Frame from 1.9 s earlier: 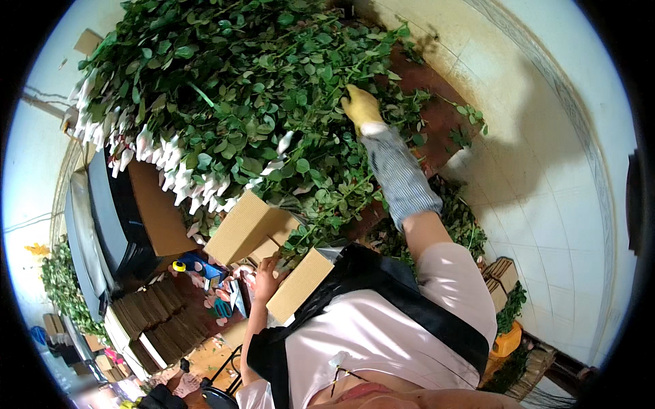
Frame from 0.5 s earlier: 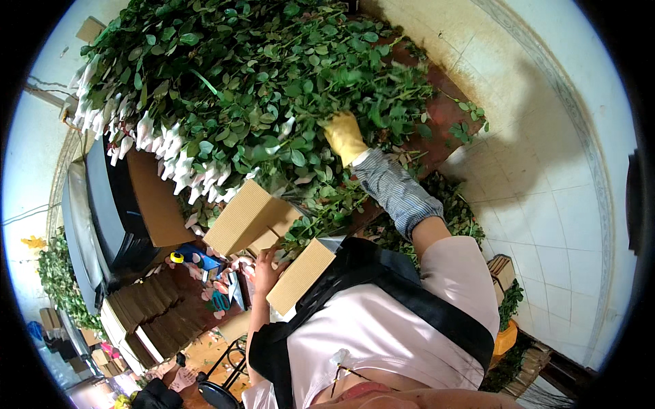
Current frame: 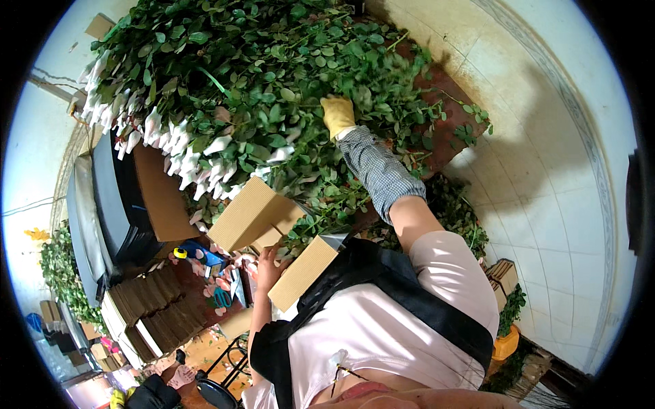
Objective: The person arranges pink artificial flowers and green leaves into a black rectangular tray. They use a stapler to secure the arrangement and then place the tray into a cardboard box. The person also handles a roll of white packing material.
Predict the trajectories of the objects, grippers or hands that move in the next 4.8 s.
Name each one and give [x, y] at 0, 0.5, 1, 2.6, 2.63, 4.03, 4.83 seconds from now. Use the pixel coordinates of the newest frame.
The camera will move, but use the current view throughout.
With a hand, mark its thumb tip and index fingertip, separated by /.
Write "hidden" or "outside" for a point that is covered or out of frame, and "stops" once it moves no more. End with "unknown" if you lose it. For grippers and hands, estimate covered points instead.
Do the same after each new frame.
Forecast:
pink rose with leafy stem: [292, 115] [275, 89] [296, 198] hidden hidden hidden hidden
right hand: [328, 106]/[324, 98] [323, 74]/[314, 63] [349, 173]/[337, 166] [358, 83]/[342, 76] [358, 94]/[342, 88] [365, 123]/[367, 112] [346, 97]/[342, 79]

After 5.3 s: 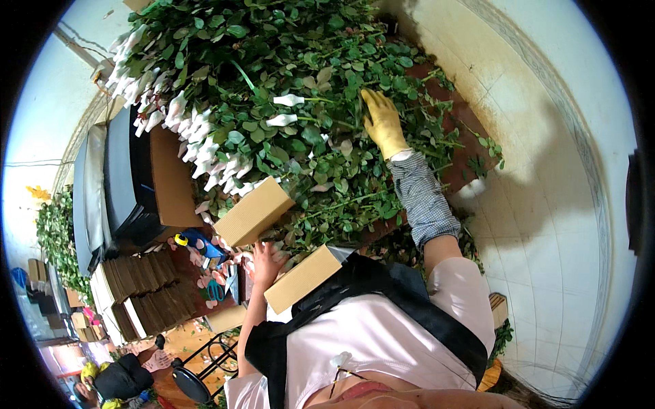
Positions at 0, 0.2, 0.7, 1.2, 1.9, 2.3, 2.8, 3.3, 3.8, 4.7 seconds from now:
pink rose with leafy stem: hidden hidden hidden [288, 52] [321, 210] [329, 210] [314, 207] stops
white mesh bud sleeve: hidden hidden hidden hidden hidden [291, 261] [291, 261] [292, 265] [262, 266] hidden
white mesh bud sleeve: hidden hidden hidden [218, 78] [266, 236] [273, 234] [261, 239] stops
left hand: [286, 257]/[272, 241] [288, 255]/[273, 240] [290, 259]/[275, 246] [292, 257]/[275, 245] [296, 253]/[280, 238] [294, 254]/[279, 239] [294, 253]/[293, 245] [279, 266]/[284, 273] [257, 272]/[262, 273] [274, 248]/[272, 251]
right hand: [366, 116]/[365, 93] [366, 124]/[360, 117] [325, 66]/[320, 52] [380, 56]/[378, 47] [388, 202]/[388, 191] [379, 191]/[376, 178] [376, 192]/[373, 171] [304, 255]/[299, 253] [325, 249]/[320, 247] [301, 235]/[304, 229]

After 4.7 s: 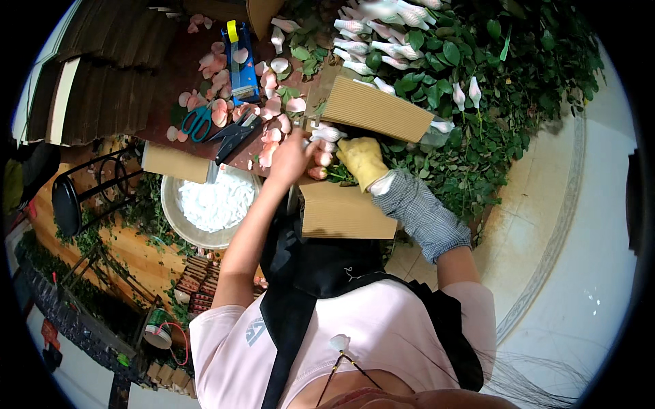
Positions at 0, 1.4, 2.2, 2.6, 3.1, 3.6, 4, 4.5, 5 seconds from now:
left hand: [312, 142]/[302, 140] [317, 137]/[311, 136] [335, 142]/[326, 130] [336, 148]/[331, 131] [337, 155]/[325, 135] [339, 157]/[334, 153] [340, 151]/[341, 154] [298, 137]/[300, 144] [335, 151]/[332, 136]
right hand: [340, 153]/[347, 150] [353, 142]/[356, 136] [355, 150]/[359, 134] [358, 151]/[362, 140] [351, 150]/[359, 149] [349, 149]/[356, 148] [349, 148]/[357, 147] [345, 149]/[355, 149] [353, 148]/[362, 146]

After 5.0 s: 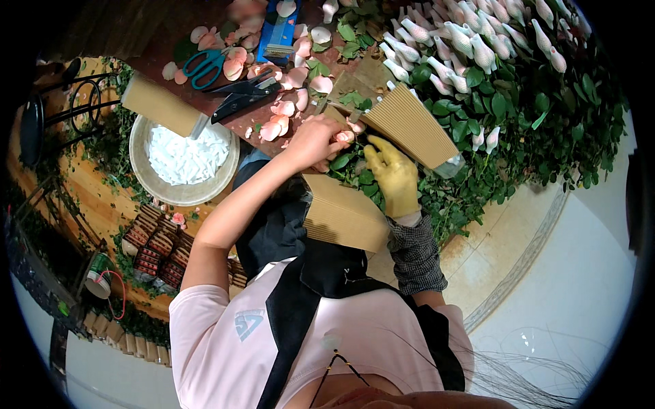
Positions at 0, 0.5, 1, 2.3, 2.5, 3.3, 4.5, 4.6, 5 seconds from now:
pink rose with leafy stem: [364, 132] [377, 145] [403, 182] [376, 143] [375, 144] [352, 134] [345, 127] stops
pink rose with leafy stem: [346, 137] [346, 142] [375, 164] [349, 132] stops
left hand: [342, 145]/[344, 128] [343, 151]/[345, 133] [367, 168]/[375, 150] [302, 141]/[301, 137] [319, 153]/[320, 141] [330, 133]/[324, 114] [327, 115]/[316, 106] [325, 111]/[318, 105] [313, 106]/[308, 106]
right hand: [364, 150]/[373, 150] [379, 147]/[380, 144] [397, 183]/[396, 170] [353, 151]/[363, 145] [355, 153]/[366, 147] [347, 160]/[352, 145] [340, 143]/[346, 134] stops

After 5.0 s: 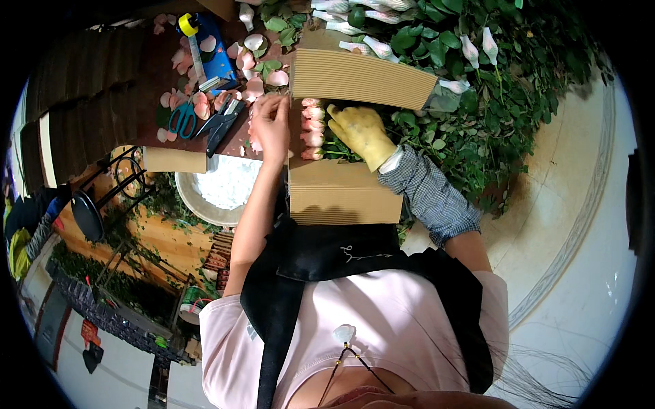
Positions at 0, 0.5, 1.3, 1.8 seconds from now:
left hand: [288, 102]/[286, 103] [267, 125]/[264, 123] [268, 140]/[268, 140] [291, 133]/[292, 140]

